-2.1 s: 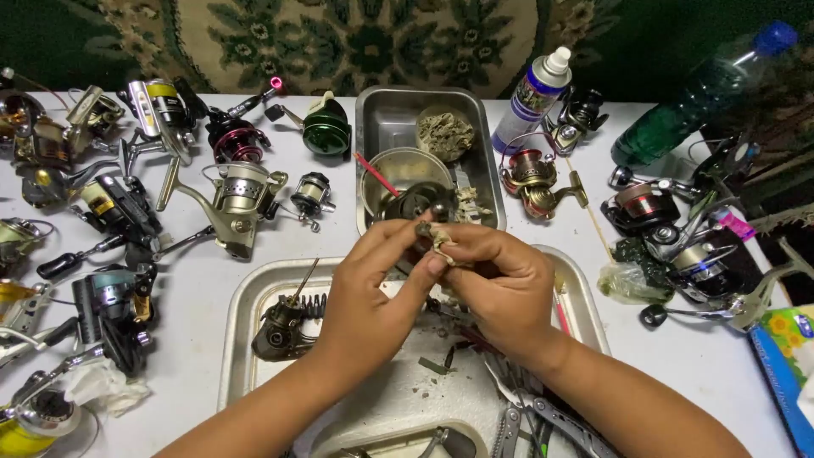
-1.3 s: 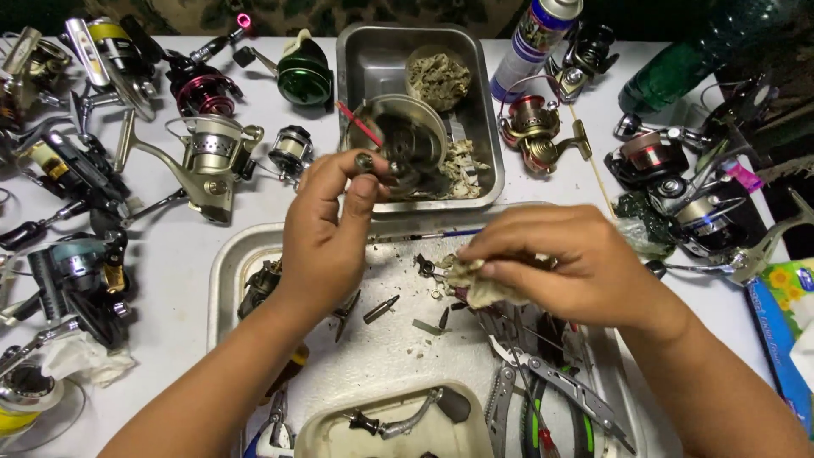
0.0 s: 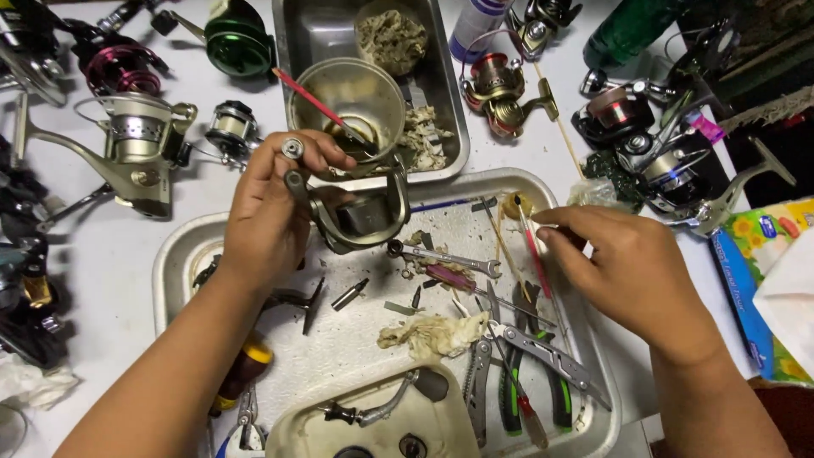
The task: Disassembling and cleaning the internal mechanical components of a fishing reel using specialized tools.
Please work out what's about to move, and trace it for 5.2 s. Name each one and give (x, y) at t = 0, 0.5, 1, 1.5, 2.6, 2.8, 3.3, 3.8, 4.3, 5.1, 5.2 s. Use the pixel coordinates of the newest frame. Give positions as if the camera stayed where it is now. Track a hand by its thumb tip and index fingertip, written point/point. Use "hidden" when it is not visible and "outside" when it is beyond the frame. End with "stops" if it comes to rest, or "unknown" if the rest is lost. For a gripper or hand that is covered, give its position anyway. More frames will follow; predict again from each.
metal reel rotor with bail wire: (360, 214) (359, 216) (357, 233) (368, 262) (385, 291) (384, 299) (382, 302) (367, 277) (288, 142) (316, 122) (319, 123)
red-handled brush with black bristles: (318, 106) (318, 106) (318, 106) (318, 106) (318, 106) (318, 106) (318, 106) (318, 106) (318, 106) (369, 69) (373, 66)
thin wooden stick: (499, 232) (499, 232) (498, 228) (488, 228) (455, 152) (445, 166) (440, 169) (462, 205) (454, 238) stops
left hand: (285, 162)/(322, 168) (280, 166)/(319, 172) (291, 169)/(329, 180) (327, 191)/(365, 207) (359, 221)/(392, 235) (360, 225)/(393, 242) (362, 224)/(390, 246) (333, 196)/(362, 213) (198, 43)/(242, 45) (241, 24)/(268, 20) (244, 28)/(272, 24)
right hand: (549, 233)/(542, 223) (513, 268)/(515, 256) (510, 244)/(518, 251) (501, 245)/(511, 251) (415, 187)/(398, 168) (405, 197)/(394, 178) (398, 205)/(389, 208) (474, 190)/(444, 172) (403, 137)/(400, 128) (373, 116)/(377, 104) (379, 121)/(386, 114)

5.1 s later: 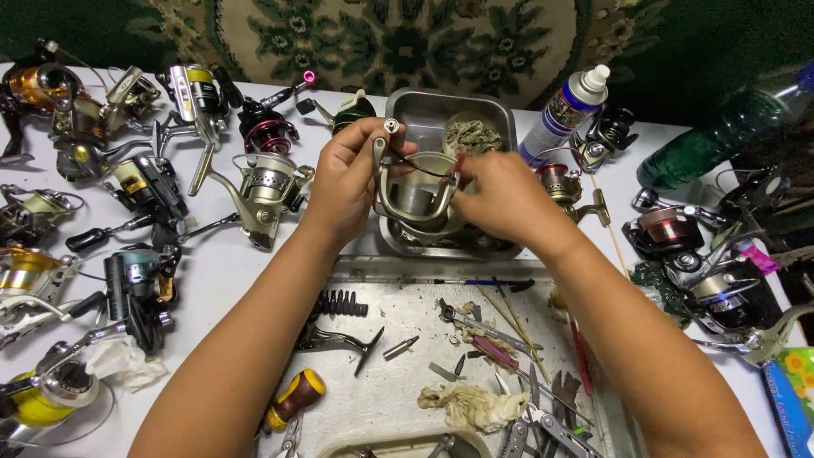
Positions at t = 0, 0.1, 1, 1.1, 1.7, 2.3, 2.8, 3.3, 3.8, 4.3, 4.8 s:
metal reel rotor with bail wire: (415, 201) (417, 202) (443, 212) stops
red-handled brush with black bristles: (458, 165) (462, 164) (525, 150) (521, 151) (521, 160) (517, 162) (517, 166) (515, 172) (512, 176) (534, 155) (527, 162)
left hand: (382, 129)/(399, 127) (383, 132)/(401, 130) (422, 153)/(433, 148) (424, 154)/(433, 147) (426, 157)/(435, 153) (424, 157)/(435, 153) (426, 159)/(434, 154) (426, 160)/(437, 155) (424, 159)/(435, 155) (417, 159)/(430, 153) (416, 158)/(430, 152)
right hand: (453, 201)/(457, 192) (457, 205)/(462, 201) (480, 152)/(483, 140) (480, 154)/(483, 141) (476, 161)/(480, 150) (482, 159)/(479, 153) (479, 162)/(477, 155) (484, 167)/(475, 163) (477, 169)/(466, 169) (489, 155)/(489, 148) (483, 163)/(487, 163)

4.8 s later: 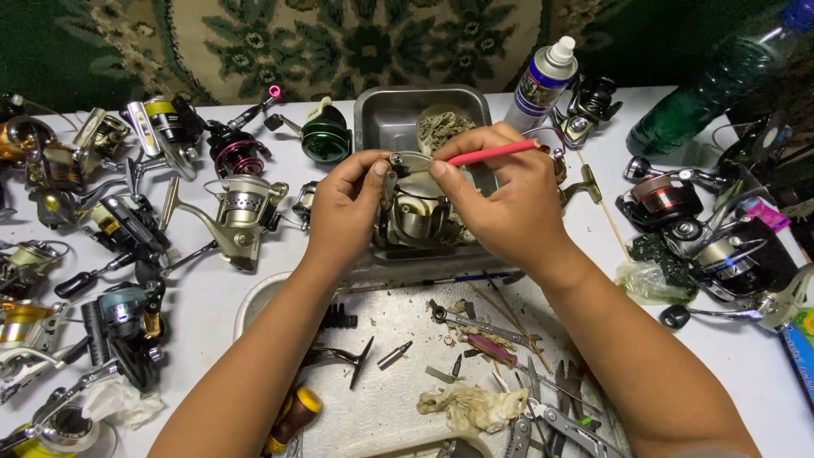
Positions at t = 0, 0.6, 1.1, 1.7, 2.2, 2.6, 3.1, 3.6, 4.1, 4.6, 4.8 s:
red-handled brush with black bristles: (476, 156) (482, 156) (475, 161) (476, 173) (474, 175) (483, 168) (484, 160) (484, 166) stops
left hand: (376, 163)/(392, 155) (383, 165)/(396, 157) (386, 168)/(397, 161) (396, 171)/(403, 166) stops

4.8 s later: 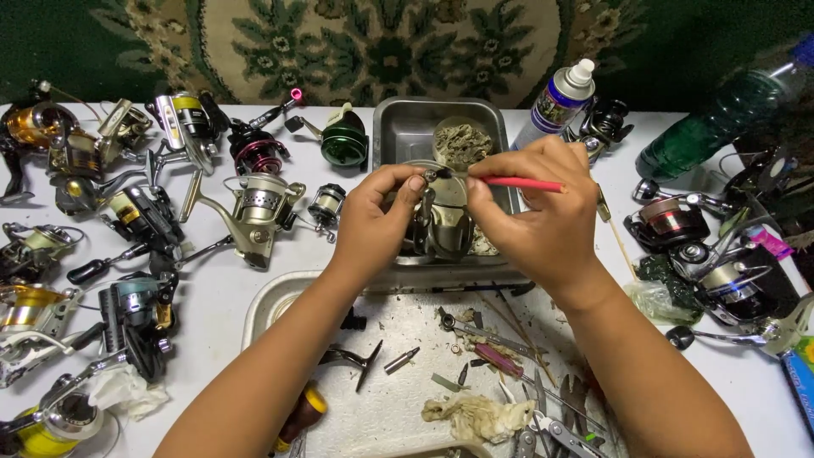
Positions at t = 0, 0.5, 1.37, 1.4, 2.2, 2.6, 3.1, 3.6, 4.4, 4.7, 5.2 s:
metal reel rotor with bail wire: (443, 229) (441, 232) (442, 235) (442, 235) (446, 233) (447, 233) (443, 230) (442, 229) (428, 202) stops
red-handled brush with black bristles: (507, 181) (519, 186) (505, 193) (505, 194) (511, 188) (509, 182) (514, 183) (517, 176) (516, 211) (503, 223) (499, 234)
left hand: (416, 178)/(425, 170) (416, 183)/(426, 173) (421, 183)/(430, 176) (421, 183)/(429, 176) (426, 185)/(434, 177) (427, 186)/(434, 177) (418, 181)/(426, 175) (413, 179)/(423, 172) (384, 167)/(401, 152) stops
right hand: (474, 176)/(476, 174) (476, 176)/(479, 172) (458, 184)/(466, 182) (457, 186)/(466, 185) (464, 175)/(469, 178) (466, 177)/(471, 175) (473, 179)/(474, 174) (476, 178)/(476, 174) (505, 224)/(507, 203) (507, 241)/(507, 221) (505, 244)/(502, 226)

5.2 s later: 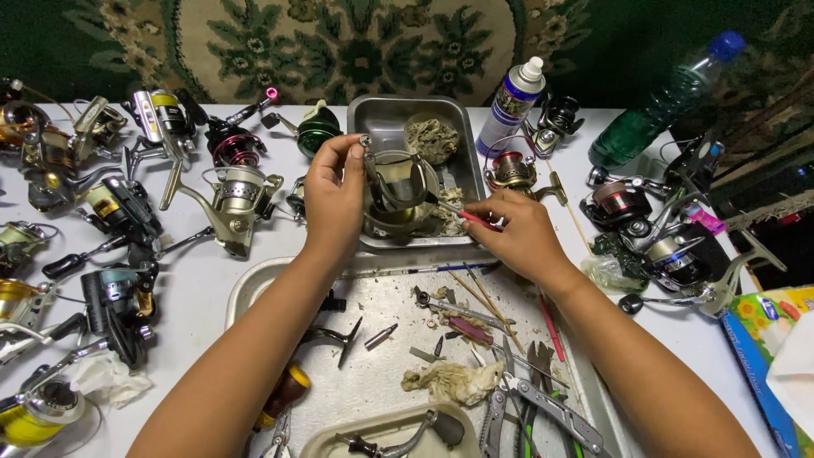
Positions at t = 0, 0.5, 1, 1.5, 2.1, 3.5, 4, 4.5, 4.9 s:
metal reel rotor with bail wire: (398, 182) (399, 179) (410, 167) (436, 208) (416, 250) (377, 266) (380, 268) (380, 267) (372, 256)
left hand: (356, 147)/(370, 135) (361, 146)/(371, 132) (445, 187)/(448, 179) (467, 268)/(465, 267) (444, 296)/(422, 197) (420, 297)/(388, 215) (407, 274)/(401, 226) (408, 277)/(404, 225) (379, 265)/(385, 217)
right hand: (472, 224)/(468, 207) (463, 225)/(462, 210) (477, 202)/(463, 182) (473, 272)/(464, 251) (481, 280)/(467, 262) (431, 302)/(426, 282) (422, 304)/(414, 298) (422, 308)/(416, 300) (479, 266)/(476, 290)

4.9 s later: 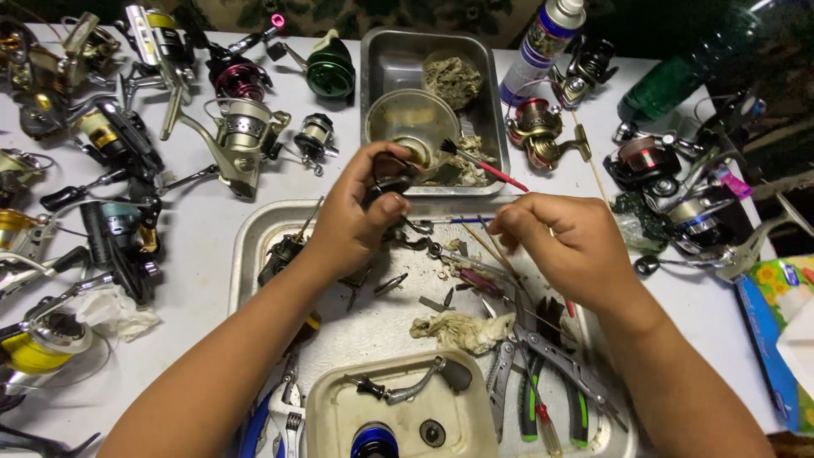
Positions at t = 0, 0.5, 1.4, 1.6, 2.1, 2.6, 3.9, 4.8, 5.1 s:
metal reel rotor with bail wire: (388, 197) (385, 198) (357, 186) (361, 189) (371, 206) (392, 230) (407, 230) stops
small gray-green sandpaper strip: (432, 304) (432, 304) (428, 299) (427, 298) (466, 248) (431, 243) (447, 248) (444, 243) (458, 225)
left hand: (397, 205)/(402, 158) (396, 216)/(400, 152) (359, 200)/(358, 134) (377, 212)/(369, 136) (421, 263)/(398, 163) (431, 286)/(419, 188) (447, 293)/(439, 215) (425, 291)/(430, 199) (434, 291)/(432, 207)
right hand: (504, 211)/(497, 237) (528, 253)/(513, 223) (429, 308)/(426, 298) (429, 304)/(441, 296) (469, 252)/(456, 227) (440, 256)/(434, 239) (448, 248)/(451, 252) (451, 246)/(444, 237) (458, 234)/(458, 230)

